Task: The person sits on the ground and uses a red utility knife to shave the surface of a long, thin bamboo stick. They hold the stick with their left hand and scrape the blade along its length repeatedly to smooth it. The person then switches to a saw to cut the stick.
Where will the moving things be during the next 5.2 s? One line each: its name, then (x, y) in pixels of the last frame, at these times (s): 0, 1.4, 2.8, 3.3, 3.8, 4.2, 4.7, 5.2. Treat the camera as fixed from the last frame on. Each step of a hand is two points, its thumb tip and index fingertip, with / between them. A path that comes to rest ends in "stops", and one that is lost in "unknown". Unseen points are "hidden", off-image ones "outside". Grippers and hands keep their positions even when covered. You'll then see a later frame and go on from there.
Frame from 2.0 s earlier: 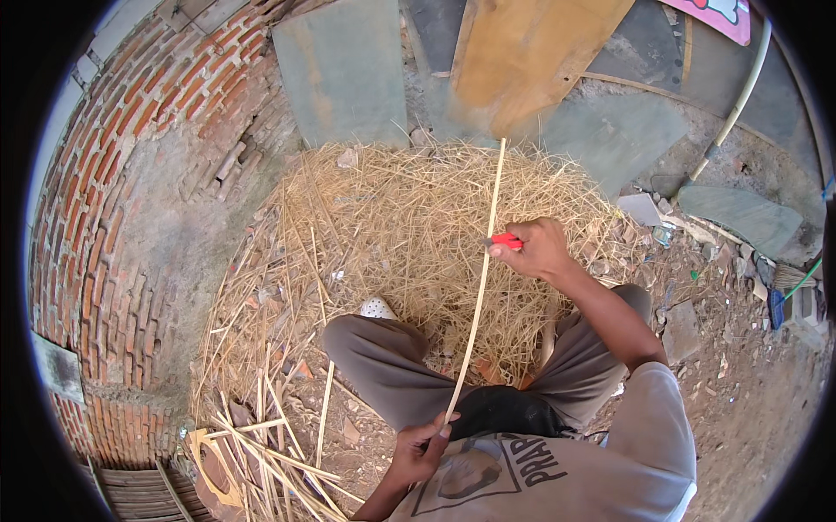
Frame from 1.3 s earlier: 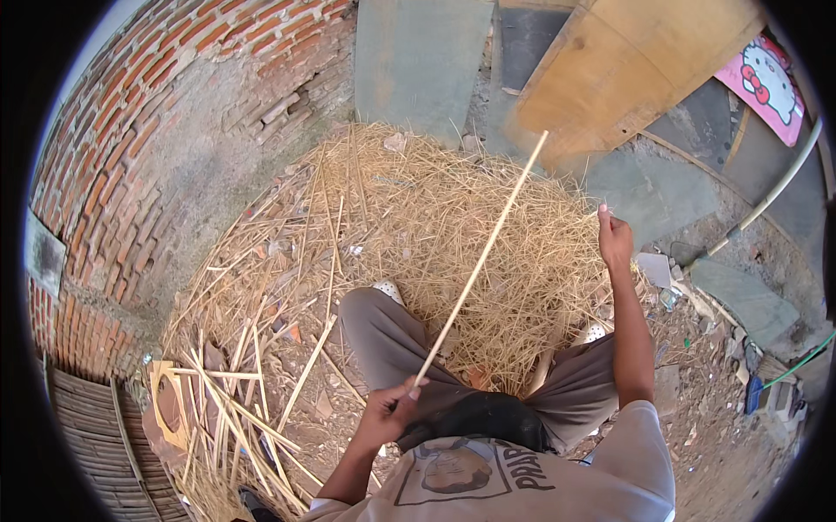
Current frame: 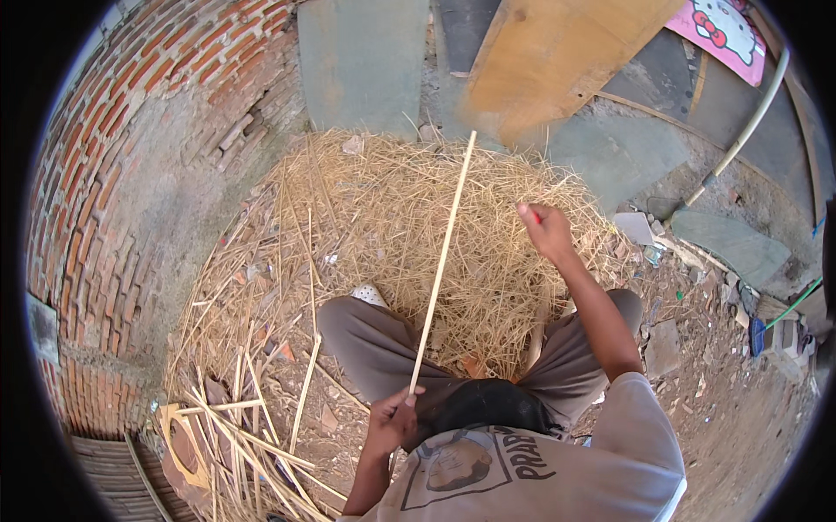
thin bamboo stick: (443, 261) (479, 257) (475, 255) (501, 287) (364, 204) (235, 236) hidden hidden
red utility knife: (534, 215) (500, 234) (494, 241) (571, 164) (540, 202) (527, 223) (514, 250) (534, 279)
left hand: (412, 399)/(422, 391) (440, 390)/(454, 387) (444, 383)/(456, 372) (447, 422)/(459, 417) (346, 315)/(354, 311) (250, 238)/(238, 230) (389, 430)/(387, 434) (323, 382)/(308, 377)
right hand: (516, 207)/(531, 232) (487, 238)/(522, 234) (477, 253)/(508, 245) (558, 149)/(563, 180) (521, 193)/(539, 216) (505, 219)/(529, 236) (492, 251)/(519, 258) (514, 277)/(539, 285)

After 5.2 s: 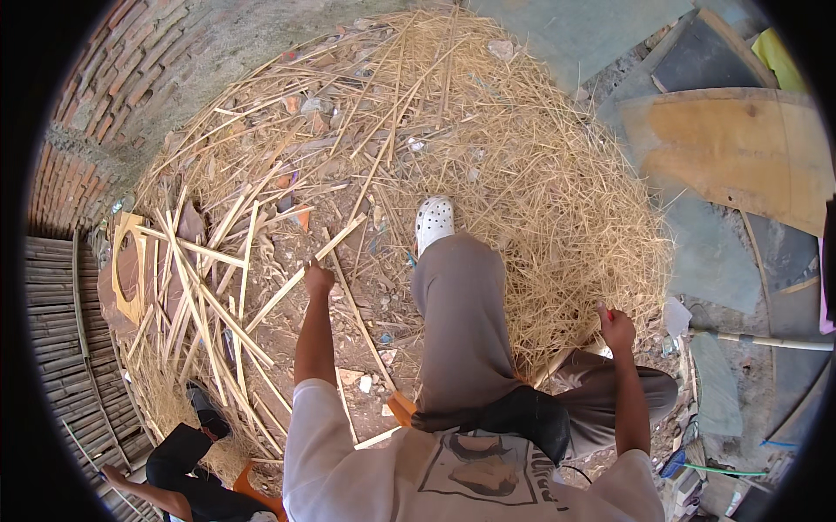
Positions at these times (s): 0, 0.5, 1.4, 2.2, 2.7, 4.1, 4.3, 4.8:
red utility knife: (609, 315) (598, 327) (614, 318) (521, 389) (484, 411) hidden hidden hidden
wide bamboo strip: (302, 273) (320, 278) (721, 409) (617, 368) (622, 327) (645, 253) (625, 264) (639, 245)
machete: hidden hidden hidden (532, 453) (521, 452) (723, 378) (663, 294) (579, 278)
left hand: (326, 271)/(310, 255) (345, 276)/(335, 270) (562, 185)/(548, 200) (567, 289)/(548, 271) (553, 280)/(552, 262) (570, 210)/(570, 200) (555, 227)/(553, 219) (539, 217)/(536, 211)
right hand: (601, 304)/(608, 322) (591, 317)/(599, 335) (616, 318)/(612, 327) (515, 406)/(507, 412) (479, 467)/(481, 476) (660, 427)/(656, 431) (619, 328)/(616, 332) (552, 320)/(548, 328)

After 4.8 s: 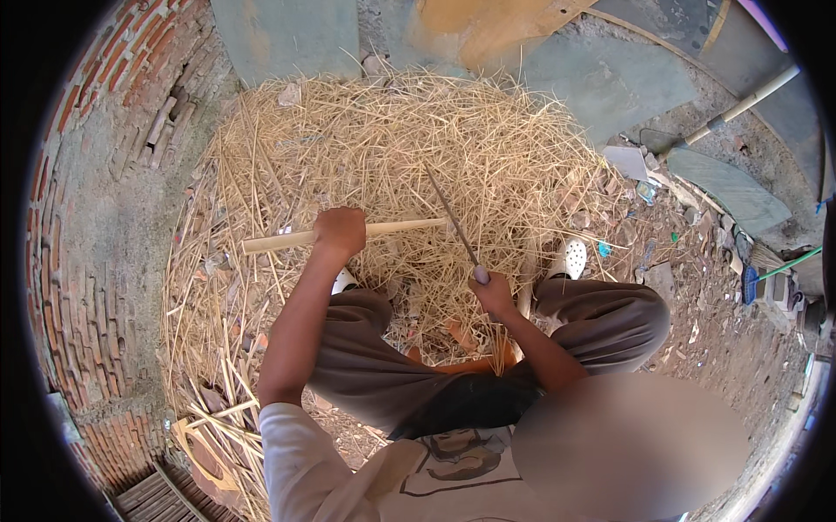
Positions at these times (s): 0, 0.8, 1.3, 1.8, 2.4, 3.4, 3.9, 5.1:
wide bamboo strip: (345, 234) (343, 214) (344, 215) (350, 210) stops
machete: (458, 231) (467, 254) (459, 195) (454, 218) (473, 250) (469, 253) (442, 191) (475, 256)
left hand: (354, 233)/(352, 228) (361, 221)/(352, 211) (358, 223)/(352, 215) (364, 217)/(358, 210) (370, 212)/(364, 204) (371, 213)/(368, 208) (365, 212)/(362, 207) (361, 213)/(361, 208)
right hand: (471, 283)/(476, 290) (483, 301)/(495, 301) (470, 272)/(472, 270) (480, 283)/(485, 282) (485, 284)/(488, 294) (485, 294)/(488, 296) (469, 277)/(473, 274) (495, 297)/(501, 295)

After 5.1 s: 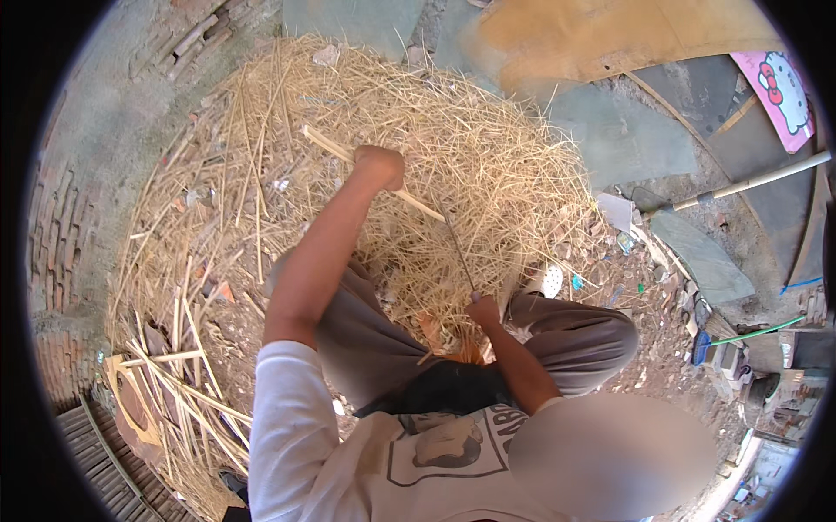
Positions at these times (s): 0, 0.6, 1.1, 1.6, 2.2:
machete: (461, 256) (452, 214) (455, 228) (465, 261) (702, 277)
left hand: (382, 181)/(382, 177) (379, 180)/(376, 176) (378, 180)/(375, 177) (376, 183)/(375, 177) (351, 184)/(353, 171)
right hand: (470, 299)/(476, 299) (457, 280)/(460, 282) (466, 287)/(469, 289) (466, 296)/(473, 301) (631, 341)/(635, 343)

